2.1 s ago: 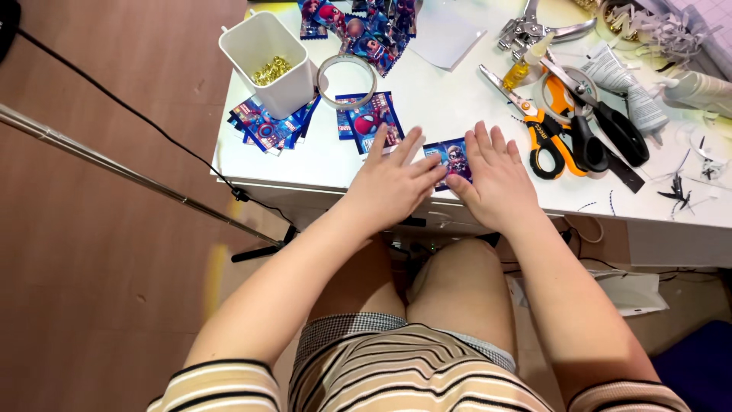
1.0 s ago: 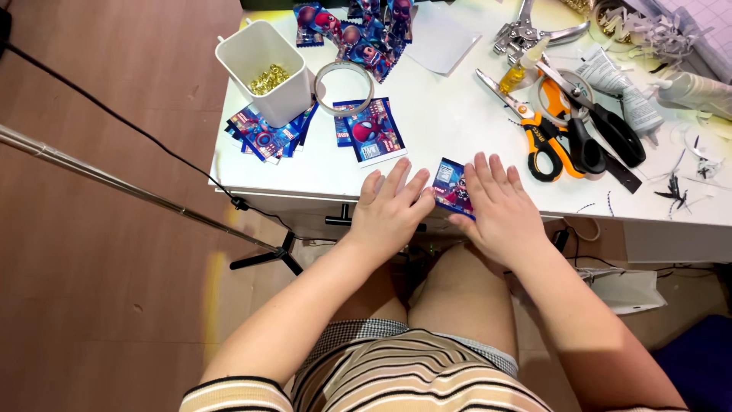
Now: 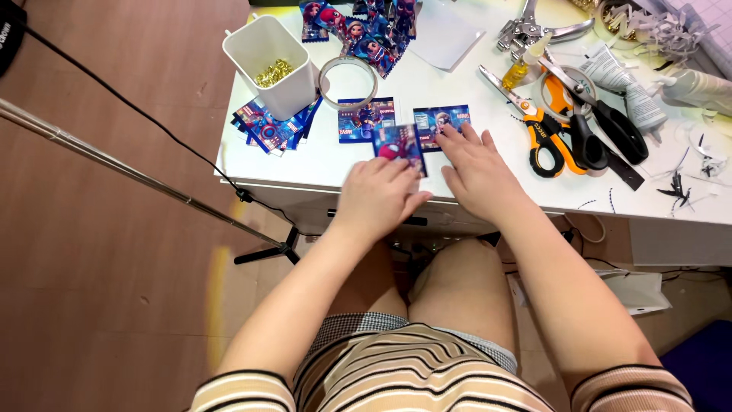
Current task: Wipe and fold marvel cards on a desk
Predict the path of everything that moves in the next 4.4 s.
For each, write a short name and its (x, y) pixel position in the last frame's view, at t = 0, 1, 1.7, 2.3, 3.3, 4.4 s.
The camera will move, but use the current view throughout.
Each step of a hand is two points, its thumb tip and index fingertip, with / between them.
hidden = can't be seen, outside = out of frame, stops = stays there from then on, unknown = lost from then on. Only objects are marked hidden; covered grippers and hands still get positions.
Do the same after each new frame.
blue Spider-Man card: (398, 149) (432, 157) (435, 162) (433, 165) (432, 165) (419, 148)
left hand: (429, 189)/(416, 171) (425, 159)/(439, 137) (431, 162)/(439, 138) (445, 196)/(440, 137) (438, 179)/(440, 142) (435, 196)/(443, 175)
right hand: (446, 168)/(439, 137) (428, 208)/(423, 175) (399, 215)/(418, 180) (450, 185)/(462, 165) (450, 166)/(445, 142) (448, 164)/(451, 133)

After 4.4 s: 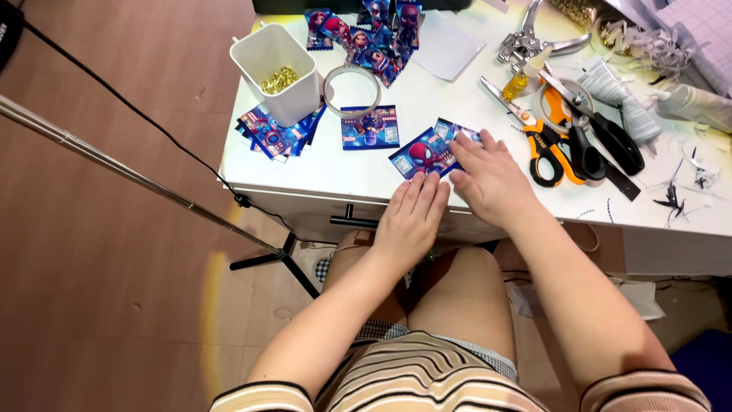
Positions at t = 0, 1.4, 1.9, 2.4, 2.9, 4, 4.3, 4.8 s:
blue Marvel card with helmeted hero: (457, 138) hidden hidden hidden hidden (460, 151) stops
blue Spider-Man card: (422, 157) (423, 155) (420, 154) (423, 155) (436, 163) (445, 132) stops
blue Marvel card with purple character: (369, 127) (369, 127) (369, 127) (369, 127) (371, 126) (423, 141) (425, 145) (418, 138)
left hand: (437, 205)/(446, 184) (449, 204)/(456, 181) (447, 205)/(456, 181) (447, 203)/(454, 181) (409, 175)/(385, 165) (421, 187)/(426, 160) (425, 185)/(427, 157) (430, 189)/(428, 157)
right hand: (451, 173)/(453, 143) (412, 156)/(461, 102) (400, 166)/(447, 94) (456, 113)/(454, 97) (444, 182)/(448, 170) (412, 211)/(428, 155) (423, 229)/(436, 178) (423, 200)/(435, 151)

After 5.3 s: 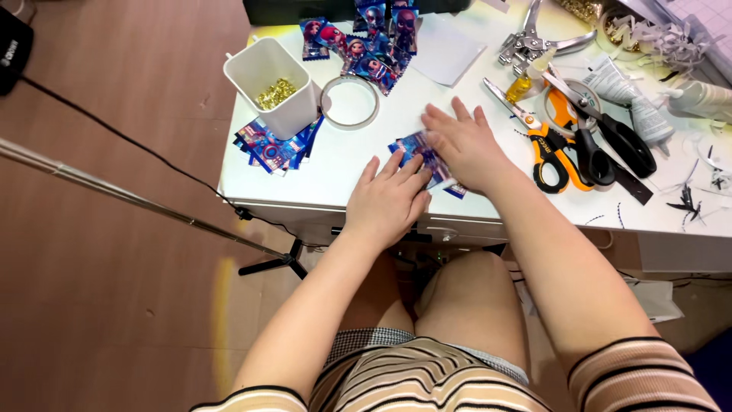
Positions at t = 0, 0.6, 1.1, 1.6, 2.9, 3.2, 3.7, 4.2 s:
blue Marvel card with helmeted hero: (455, 188) (455, 188) (455, 188) (455, 188) hidden hidden (440, 149) (442, 149)
blue Spider-Man card: (443, 141) (443, 145) (436, 149) (440, 152) hidden hidden hidden (402, 168)
blue Marvel card with purple character: (419, 157) (423, 154) (422, 157) (425, 157) (411, 161) (414, 157) (417, 160) (381, 152)
left hand: (428, 193)/(427, 173) (431, 189)/(440, 173) (427, 196)/(441, 172) (426, 197)/(440, 173) (449, 218)/(440, 196) (441, 218)/(440, 189) (435, 219)/(441, 187) (398, 185)/(387, 174)
right hand: (427, 133)/(423, 116) (440, 164)/(451, 111) (429, 119)/(443, 90) (434, 121)/(452, 84) (387, 188)/(405, 123) (395, 168)/(416, 107) (428, 112)/(428, 101) (461, 164)/(463, 146)

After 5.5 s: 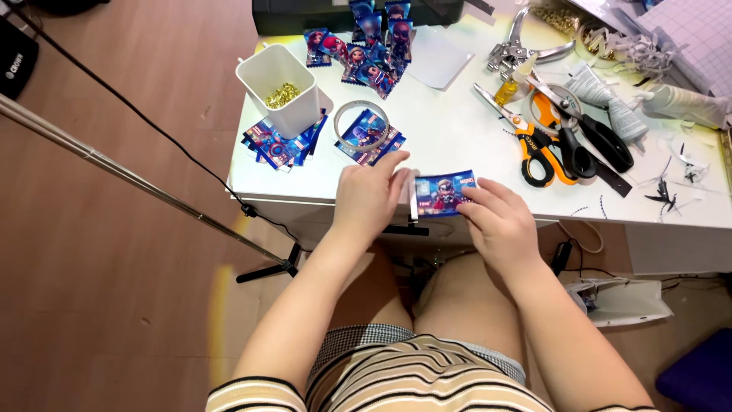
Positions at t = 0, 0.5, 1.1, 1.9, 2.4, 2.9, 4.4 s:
blue Marvel card with helmeted hero: (444, 195) (434, 214) (436, 230) (437, 237) (440, 238) (448, 186) (441, 182)
left hand: (405, 171)/(407, 155) (423, 237)/(424, 191) (430, 231)/(422, 209) (436, 232)/(433, 223) (435, 218)/(438, 215) (450, 161)/(448, 156) (441, 193)/(436, 185)
right hand: (466, 207)/(460, 208) (450, 214)/(452, 205) (441, 242)/(446, 216) (448, 237)/(455, 227) (443, 227)/(444, 224) (460, 188)/(457, 187) (451, 179)/(462, 154)

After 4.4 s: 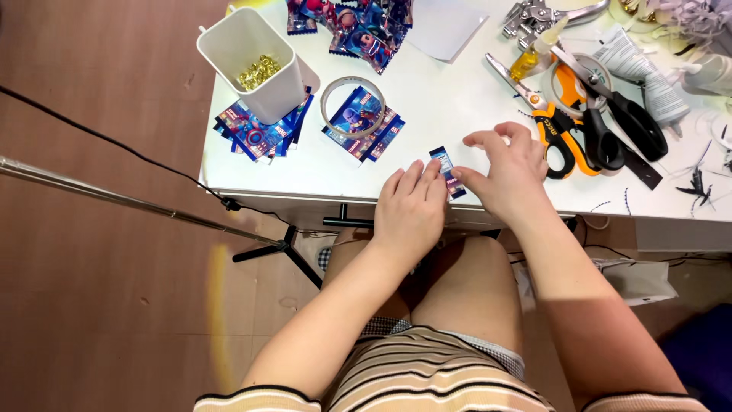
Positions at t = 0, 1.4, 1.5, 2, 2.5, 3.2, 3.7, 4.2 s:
blue Marvel card with helmeted hero: (446, 173) (434, 131) (434, 131) (449, 153) (448, 165) (448, 169) (443, 176) (441, 174)
left hand: (446, 190)/(441, 179) (444, 180)/(440, 139) (445, 180)/(441, 142) (446, 184)/(443, 152) (444, 185)/(440, 180) (459, 196)/(442, 178) stops
right hand: (458, 172)/(471, 143) (425, 169)/(440, 126) (429, 165)/(442, 124) (440, 190)/(473, 142) (453, 203)/(455, 195) (470, 166)/(470, 156) (465, 172)/(451, 155) (445, 184)/(443, 159)

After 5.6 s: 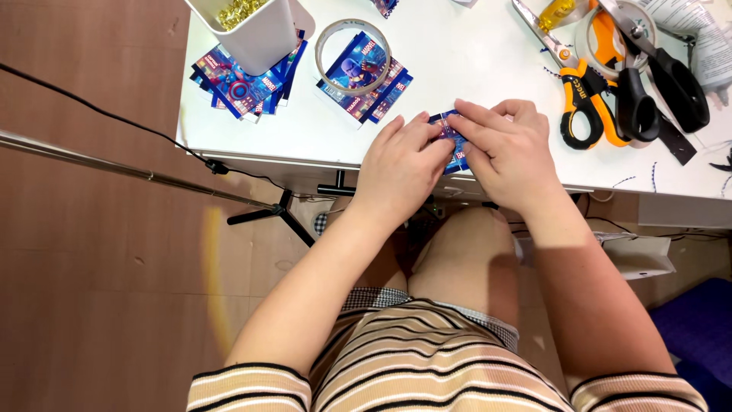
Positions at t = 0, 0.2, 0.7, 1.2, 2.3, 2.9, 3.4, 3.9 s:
left hand: (451, 153)/(448, 146) (450, 153)/(450, 143) (450, 152)/(453, 138) (450, 153)/(453, 139) (448, 156)/(450, 143) (454, 157)/(443, 122) (455, 165)/(448, 118) (448, 168)/(447, 155)
right hand: (469, 143)/(447, 118) (465, 143)/(447, 117) (467, 145)/(462, 120) (466, 146)/(461, 122) (463, 152)/(460, 118) (483, 142)/(469, 134) (453, 141)/(456, 144) (458, 139)/(470, 145)

